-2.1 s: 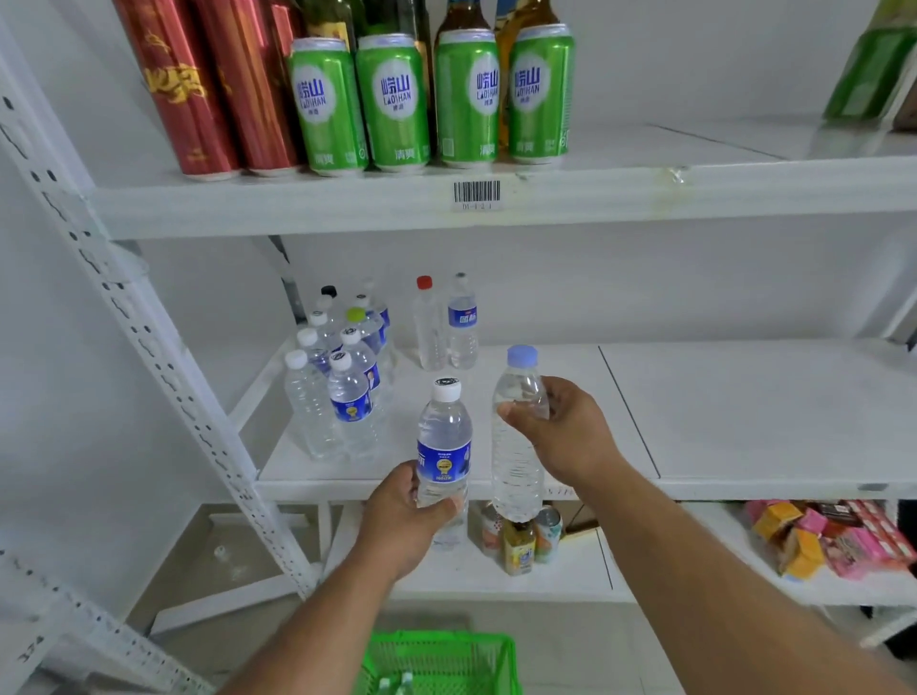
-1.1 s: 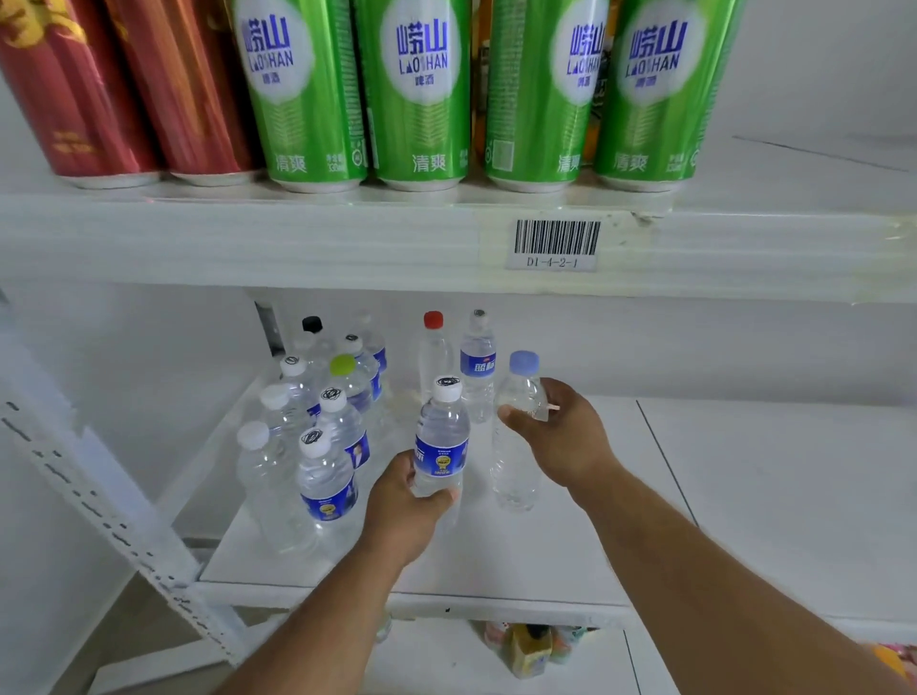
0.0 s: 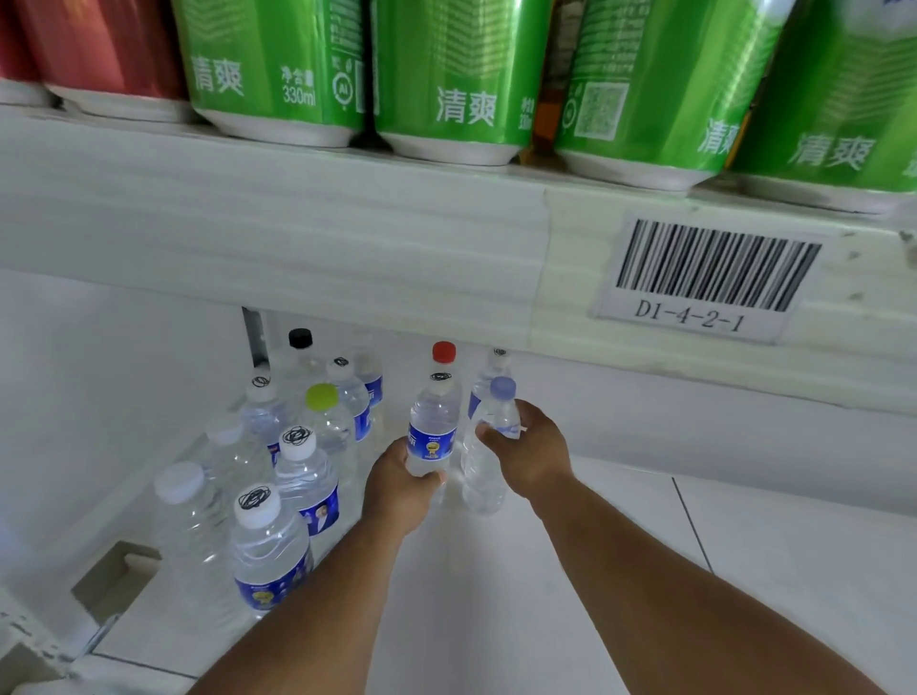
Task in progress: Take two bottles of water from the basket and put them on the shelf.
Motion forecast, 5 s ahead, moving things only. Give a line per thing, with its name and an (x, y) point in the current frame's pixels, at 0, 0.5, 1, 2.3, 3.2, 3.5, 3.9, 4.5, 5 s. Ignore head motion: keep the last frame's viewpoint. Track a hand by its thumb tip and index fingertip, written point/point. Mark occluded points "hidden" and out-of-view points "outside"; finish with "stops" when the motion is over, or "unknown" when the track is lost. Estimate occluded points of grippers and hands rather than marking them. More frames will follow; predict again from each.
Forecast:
left hand: (445, 471)/(426, 443) (446, 467)/(432, 440) (452, 473)/(432, 442) outside outside outside outside outside outside
right hand: (483, 424)/(492, 413) (487, 427)/(494, 415) (486, 441)/(493, 420) outside outside outside outside outside outside

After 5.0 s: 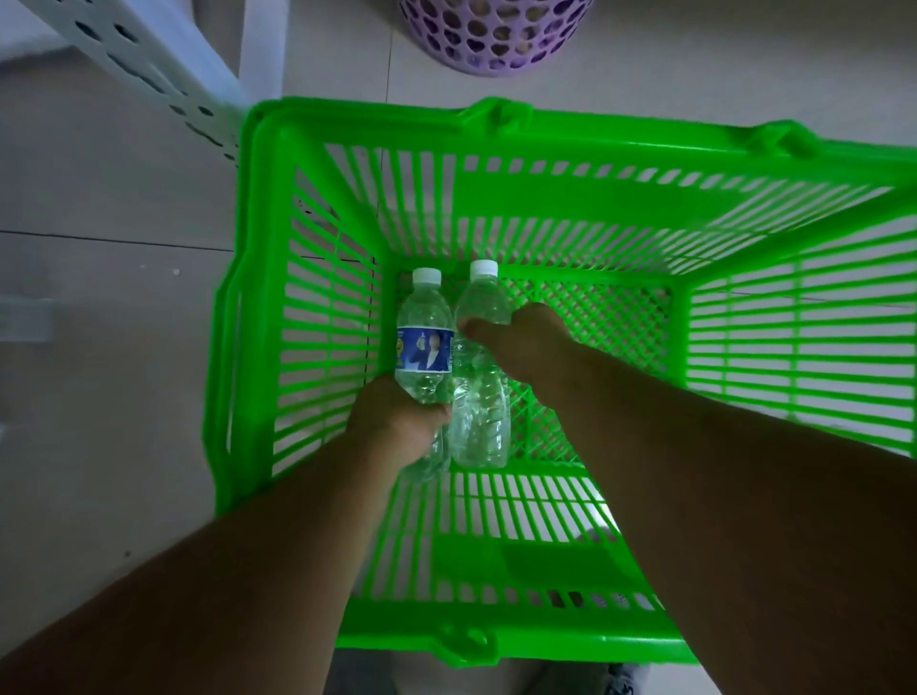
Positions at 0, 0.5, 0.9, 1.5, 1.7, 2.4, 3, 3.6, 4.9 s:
blue-label water bottle with white cap: (424, 370) (459, 325) hidden hidden hidden hidden hidden hidden hidden
clear water bottle with white cap: (481, 365) (625, 322) hidden hidden hidden hidden hidden hidden hidden
left hand: (450, 399)/(403, 386) (519, 417)/(442, 405) unknown
right hand: (462, 316)/(497, 335) (568, 238)/(614, 255) unknown

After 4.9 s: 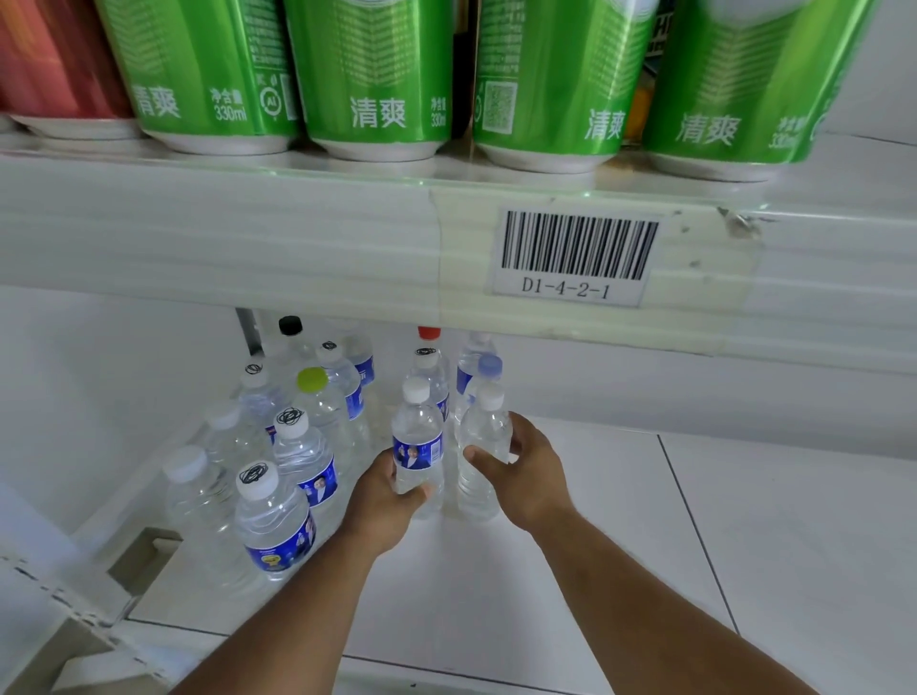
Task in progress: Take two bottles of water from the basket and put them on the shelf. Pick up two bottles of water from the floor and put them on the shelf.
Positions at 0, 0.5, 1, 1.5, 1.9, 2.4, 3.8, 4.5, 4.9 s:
left hand: (433, 486)/(421, 449) (426, 510)/(402, 459) (444, 597)/(436, 516) outside outside unknown
right hand: (469, 448)/(486, 420) (473, 471)/(497, 435) (475, 577)/(528, 521) outside outside unknown

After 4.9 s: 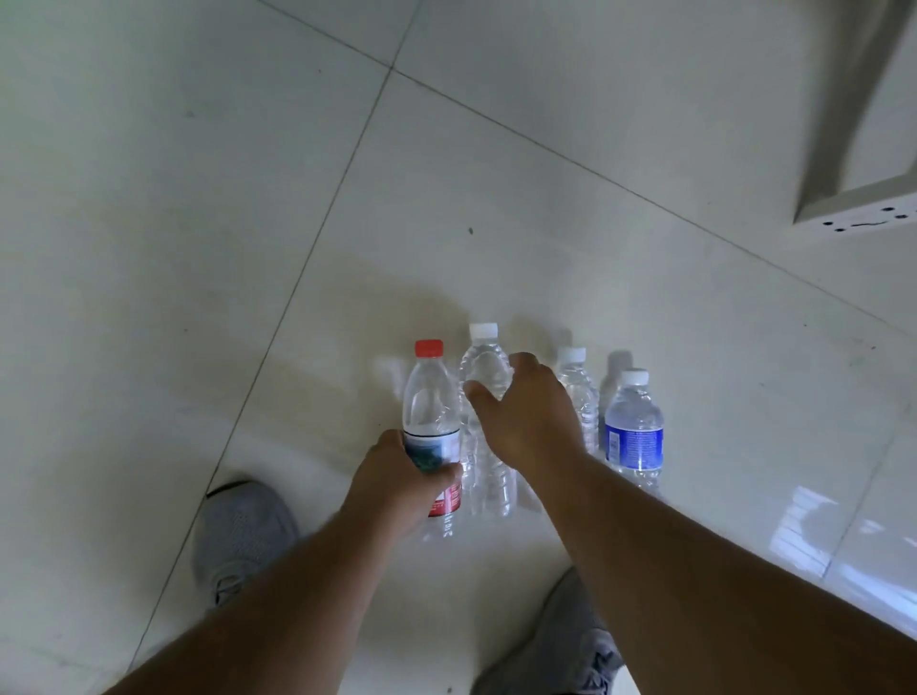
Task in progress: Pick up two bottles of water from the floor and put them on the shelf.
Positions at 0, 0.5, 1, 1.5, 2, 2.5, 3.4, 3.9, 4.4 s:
red-label water bottle with red cap: (433, 437) (389, 446) hidden hidden hidden hidden hidden hidden hidden
left hand: (464, 469)/(423, 446) (424, 482)/(390, 455) unknown
right hand: (472, 380)/(511, 360) (456, 372)/(492, 364) unknown

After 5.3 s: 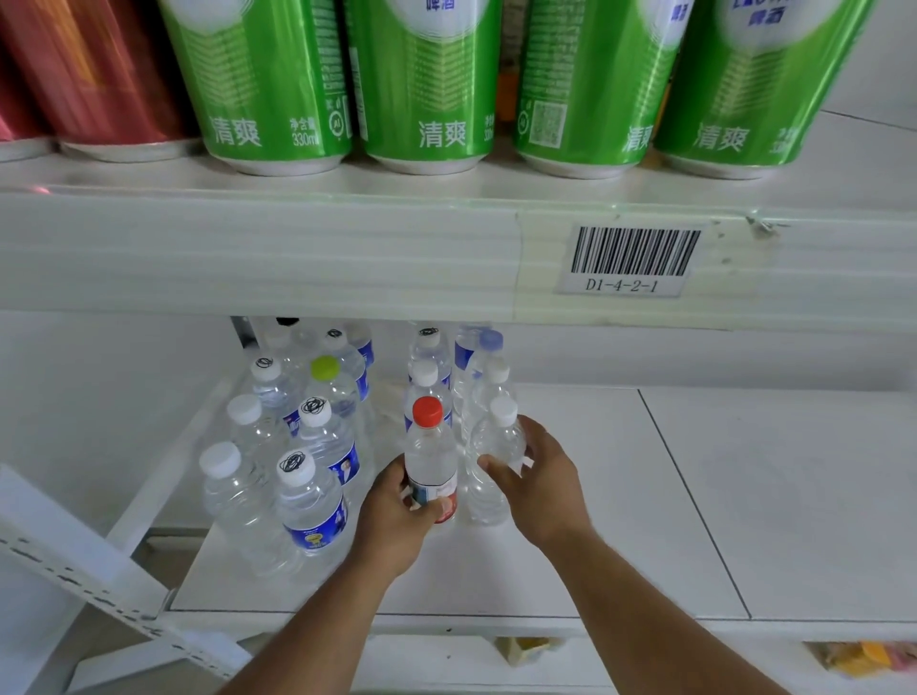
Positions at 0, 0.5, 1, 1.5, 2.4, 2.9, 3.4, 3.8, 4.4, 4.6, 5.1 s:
left hand: (446, 506)/(424, 455) (452, 512)/(427, 463) (449, 606)/(428, 545) outside/(633, 666) outside outside outside outside outside outside outside
right hand: (483, 459)/(501, 418) (483, 493)/(516, 436) (517, 579)/(562, 522) outside outside outside outside outside outside outside outside

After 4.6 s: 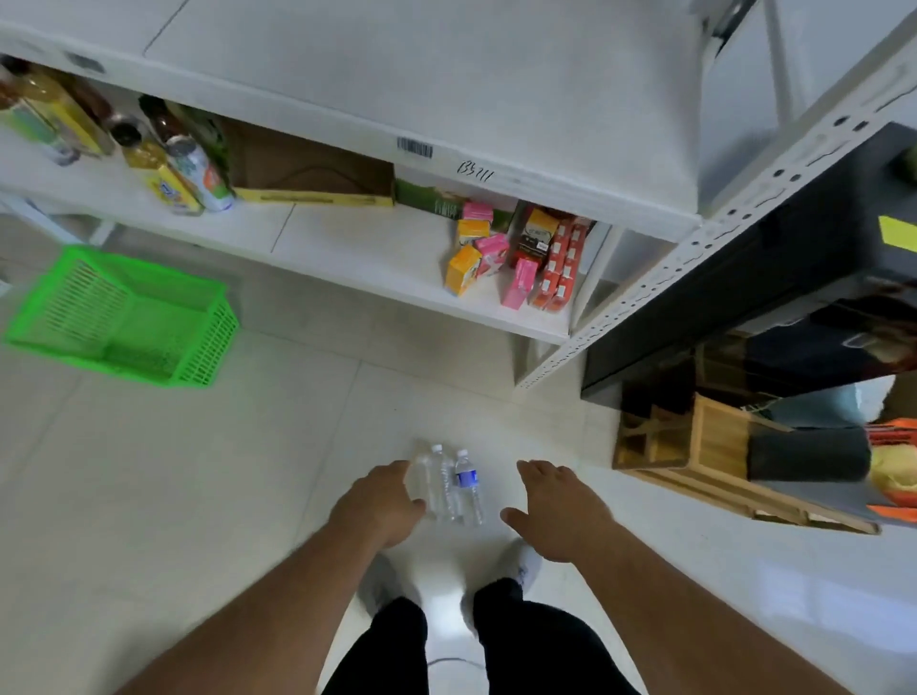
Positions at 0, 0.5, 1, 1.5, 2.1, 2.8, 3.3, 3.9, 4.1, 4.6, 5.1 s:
clear ribbed water bottle with white cap: (444, 483) (444, 483) (444, 483) (443, 480) (435, 474) (256, 429) outside outside outside outside outside
blue-label water bottle with printed cap: (468, 486) (468, 486) (468, 486) (473, 486) (469, 468) (337, 357) outside outside outside outside outside
left hand: (426, 496)/(406, 455) (439, 488)/(412, 482) (452, 494)/(425, 488) (456, 491)/(445, 491) (445, 486)/(439, 484) (294, 463)/(275, 447) outside outside outside outside outside
right hand: (504, 505)/(521, 464) (473, 466)/(492, 449) (458, 468)/(477, 463) (463, 472)/(470, 474) (461, 454)/(469, 455) (311, 337)/(324, 319) outside outside outside outside outside

